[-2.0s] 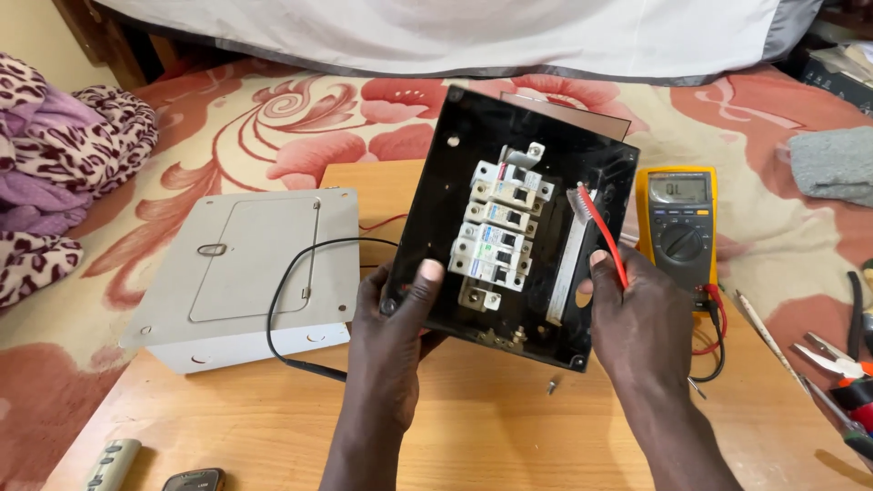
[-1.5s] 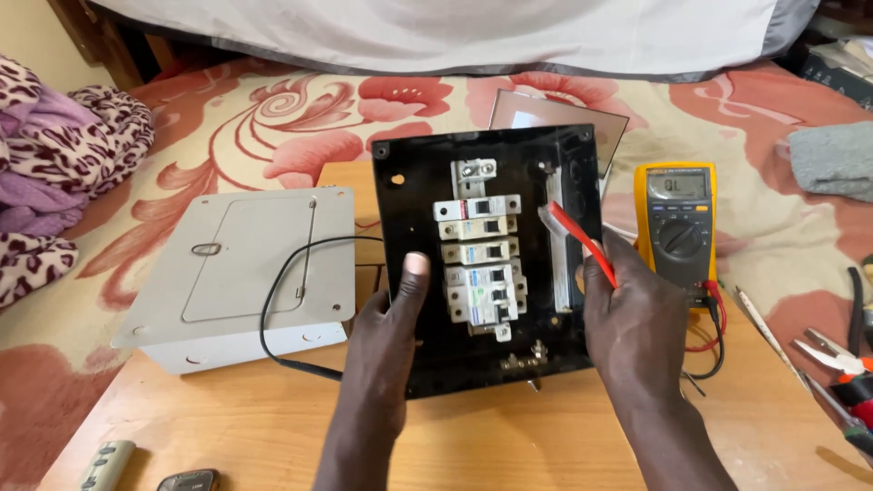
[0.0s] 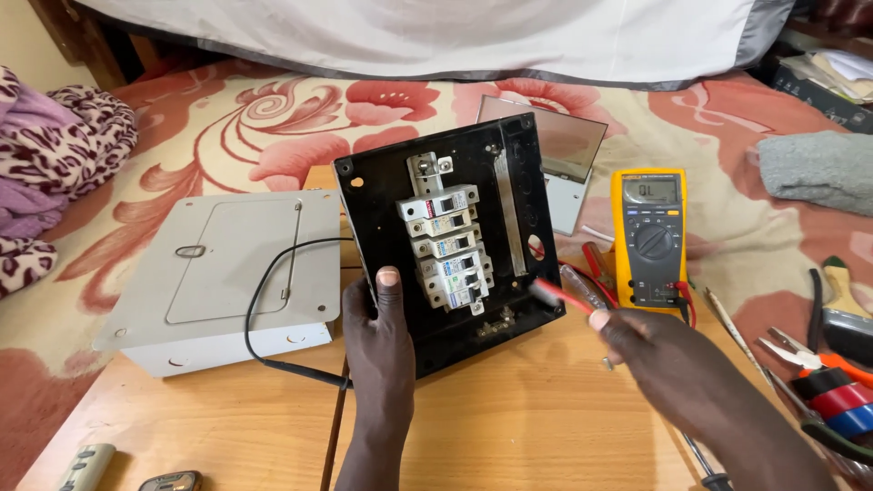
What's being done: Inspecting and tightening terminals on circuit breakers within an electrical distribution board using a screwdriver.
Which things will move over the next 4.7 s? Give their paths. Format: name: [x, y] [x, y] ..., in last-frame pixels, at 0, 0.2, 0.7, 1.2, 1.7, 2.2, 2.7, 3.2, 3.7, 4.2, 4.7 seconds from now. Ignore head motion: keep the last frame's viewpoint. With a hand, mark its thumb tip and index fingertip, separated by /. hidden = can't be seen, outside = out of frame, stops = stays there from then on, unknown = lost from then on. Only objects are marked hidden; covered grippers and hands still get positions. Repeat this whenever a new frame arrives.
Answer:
red toothbrush: [589, 310] [576, 326] [566, 329] [563, 338] [565, 340] [555, 347] [578, 338] [584, 335] [559, 332] [544, 330] [559, 339]
left hand: [384, 270]/[394, 288] [382, 273]/[388, 281] [386, 282]/[392, 297] [386, 280]/[393, 293] [388, 277]/[396, 292] [387, 272]/[394, 294] [387, 273]/[394, 293] [389, 272]/[396, 304] [346, 290]/[364, 266] [354, 289]/[384, 322] [357, 278]/[396, 283]
right hand: [596, 311]/[598, 357] [583, 336]/[566, 316] [572, 337]/[545, 319] [574, 347]/[555, 337] [578, 349]/[565, 349] [568, 343]/[569, 352] [591, 339]/[601, 348] [599, 336]/[593, 348] [567, 344]/[559, 342] [560, 341]/[548, 337] [576, 343]/[562, 346]

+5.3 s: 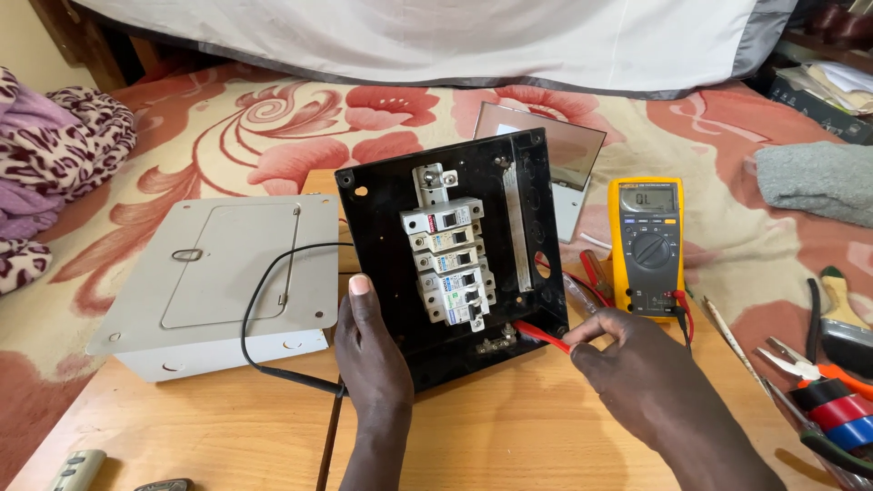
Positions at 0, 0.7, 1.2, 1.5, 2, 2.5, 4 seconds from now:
left hand: [355, 282]/[387, 278] [355, 280]/[374, 270] [355, 281]/[395, 304] [357, 281]/[394, 313] [358, 281]/[380, 329] [357, 281]/[381, 327] [356, 280]/[372, 276]
right hand: [583, 348]/[567, 354] [572, 344]/[560, 348] [562, 345]/[557, 350] [567, 346]/[560, 352] [569, 349]/[561, 355] [578, 350]/[571, 357] [591, 342]/[589, 354]

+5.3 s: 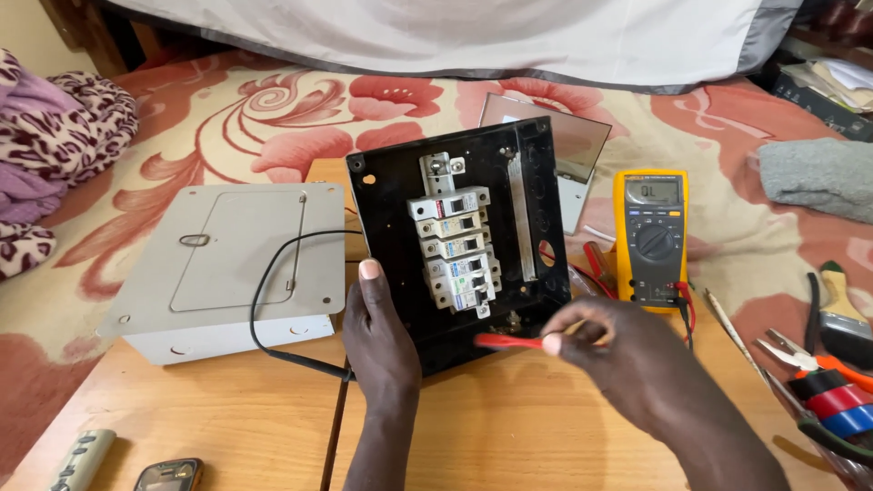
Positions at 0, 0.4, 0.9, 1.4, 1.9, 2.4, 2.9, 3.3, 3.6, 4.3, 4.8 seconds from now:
red toothbrush: [532, 342] [505, 342] [453, 363] [437, 365] [449, 372] [479, 339] [451, 356] [463, 365] [461, 367] [539, 318] [549, 321]
left hand: [365, 267]/[401, 299] [363, 267]/[384, 314] [363, 268]/[397, 304] [362, 265]/[387, 311] [364, 265]/[384, 317] [363, 265]/[393, 309] [365, 265]/[399, 300] [365, 267]/[399, 281] [364, 264]/[397, 275] [365, 263]/[392, 311] [363, 263]/[400, 272]
right hand: [546, 343]/[546, 347] [515, 343]/[514, 351] [463, 369]/[457, 374] [456, 361]/[453, 383] [462, 366]/[465, 387] [475, 343]/[482, 351] [458, 362]/[460, 372] [473, 368]/[476, 377] [473, 373]/[472, 384] [555, 323]/[552, 323] [560, 320]/[556, 323]

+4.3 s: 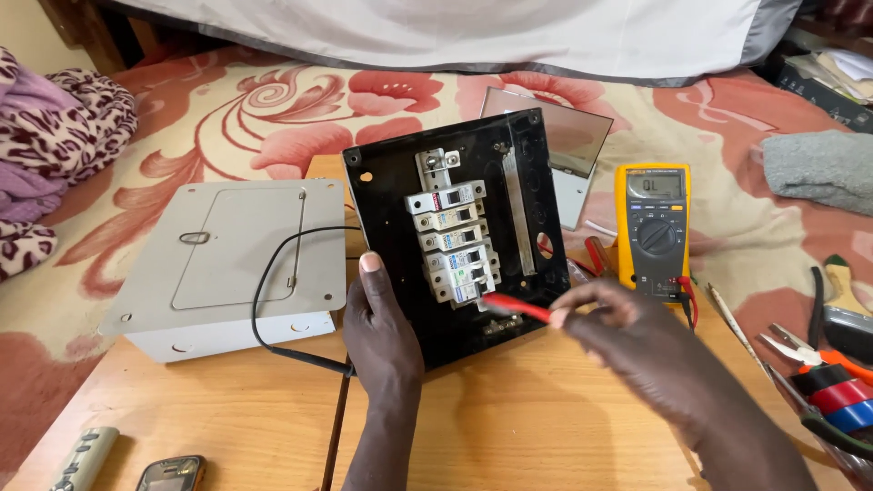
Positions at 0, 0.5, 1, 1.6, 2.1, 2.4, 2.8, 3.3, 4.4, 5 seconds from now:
red toothbrush: [540, 314] [561, 315] [565, 295] [568, 284] [561, 289] [573, 283] [563, 302] [572, 327] [564, 315] [560, 331]
left hand: [364, 260]/[392, 309] [362, 260]/[400, 270] [366, 263]/[399, 273] [366, 262]/[384, 260] [366, 261]/[380, 262] [367, 262]/[393, 268] [370, 264]/[401, 299] [369, 267]/[393, 314] [369, 268]/[395, 313] [376, 270]/[399, 306]
right hand: [556, 319]/[553, 318] [561, 316]/[558, 319] [565, 280]/[569, 288] [584, 284]/[586, 280] [573, 277]/[562, 291] [597, 274]/[583, 283] [587, 306]/[574, 295] [593, 314]/[584, 340] [570, 318]/[556, 304] [576, 332]/[576, 340]

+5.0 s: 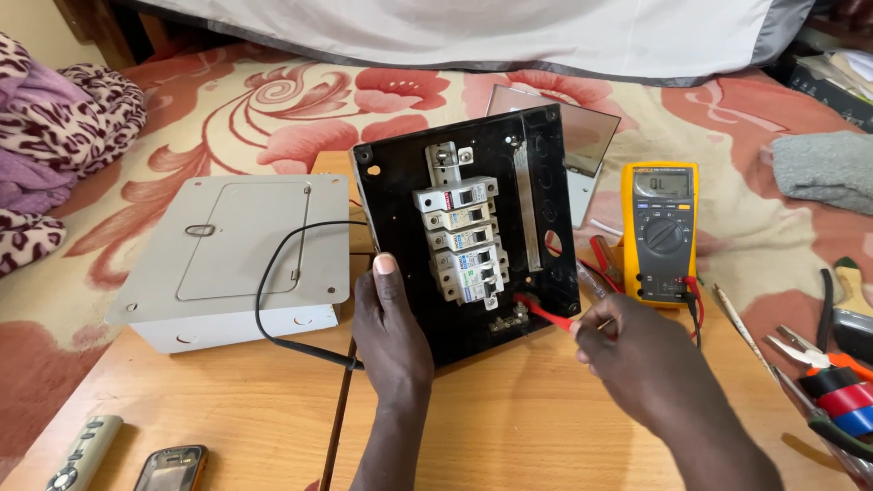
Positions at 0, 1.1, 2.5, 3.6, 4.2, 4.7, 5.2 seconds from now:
red toothbrush: [565, 323] [530, 321] stops
clear tester screwdriver: [595, 284] [641, 312] [603, 372] [571, 372] [572, 369] [576, 371] [581, 367]
left hand: [380, 263]/[403, 300] [413, 277]/[417, 284] [422, 271]/[418, 281] [402, 268]/[404, 286] stops
right hand: [580, 330]/[580, 339] [664, 321]/[649, 314] [576, 325]/[577, 327] [576, 385]/[574, 363] [577, 371]/[579, 374] [582, 371]/[585, 378] [592, 396]/[601, 372]

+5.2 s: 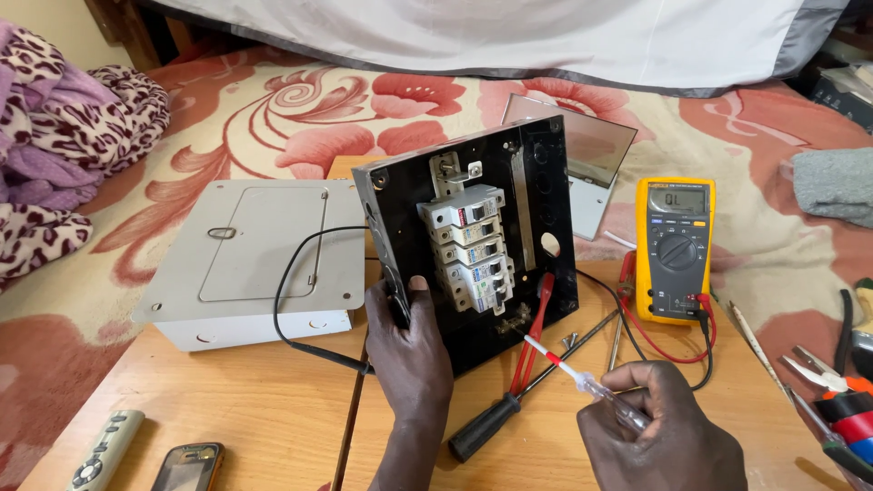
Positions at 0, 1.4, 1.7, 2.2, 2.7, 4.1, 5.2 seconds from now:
clear tester screwdriver: [589, 385] [587, 366] [586, 364] [587, 364] [586, 367] [596, 361] [594, 356]
right hand: [599, 413]/[609, 389] [617, 370]/[625, 346] [613, 362]/[620, 338] [615, 383]/[621, 348] [598, 364]/[605, 377] [637, 353]/[629, 339] [625, 357]/[635, 342]

